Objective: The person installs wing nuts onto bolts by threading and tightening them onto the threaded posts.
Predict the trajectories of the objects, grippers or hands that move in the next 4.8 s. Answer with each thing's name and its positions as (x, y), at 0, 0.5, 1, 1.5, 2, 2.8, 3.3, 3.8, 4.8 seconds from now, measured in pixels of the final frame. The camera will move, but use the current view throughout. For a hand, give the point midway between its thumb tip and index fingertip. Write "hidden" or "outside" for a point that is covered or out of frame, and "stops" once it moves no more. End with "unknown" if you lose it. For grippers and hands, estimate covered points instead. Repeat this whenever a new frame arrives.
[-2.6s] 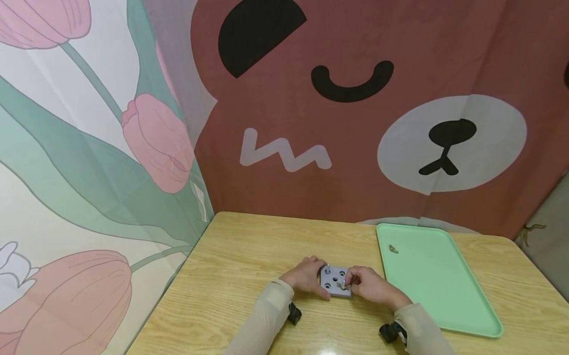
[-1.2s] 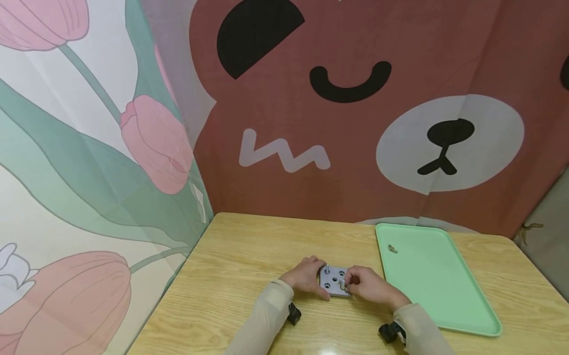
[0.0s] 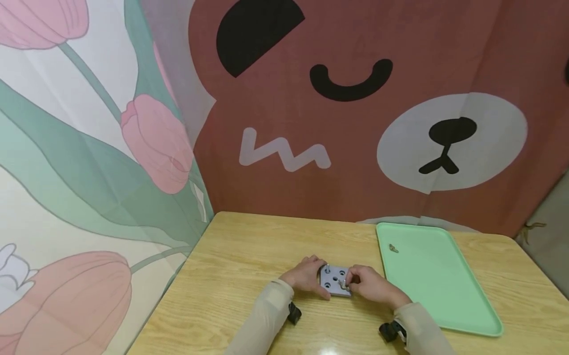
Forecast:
metal wing nut: (344, 285) (344, 285) (344, 285) (345, 286) (343, 287) (342, 287) (338, 286) (339, 285) (332, 285)
metal wing nut: (393, 248) (393, 248) (393, 248) (393, 248) (394, 248) (394, 248) (390, 252) (393, 254) (393, 263)
right hand: (350, 285) (345, 284) (345, 286) (345, 283) (382, 259) (395, 251) (394, 255) (396, 259) (393, 264)

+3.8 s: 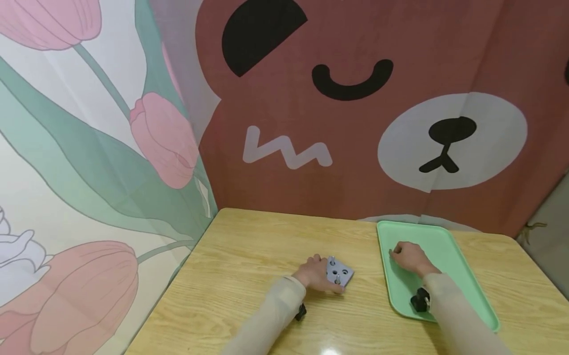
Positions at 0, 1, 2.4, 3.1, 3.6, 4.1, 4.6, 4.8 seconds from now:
metal wing nut: (392, 251) (391, 260) (354, 270) (345, 265) stops
right hand: (395, 256) (392, 261) (353, 272) (345, 265) stops

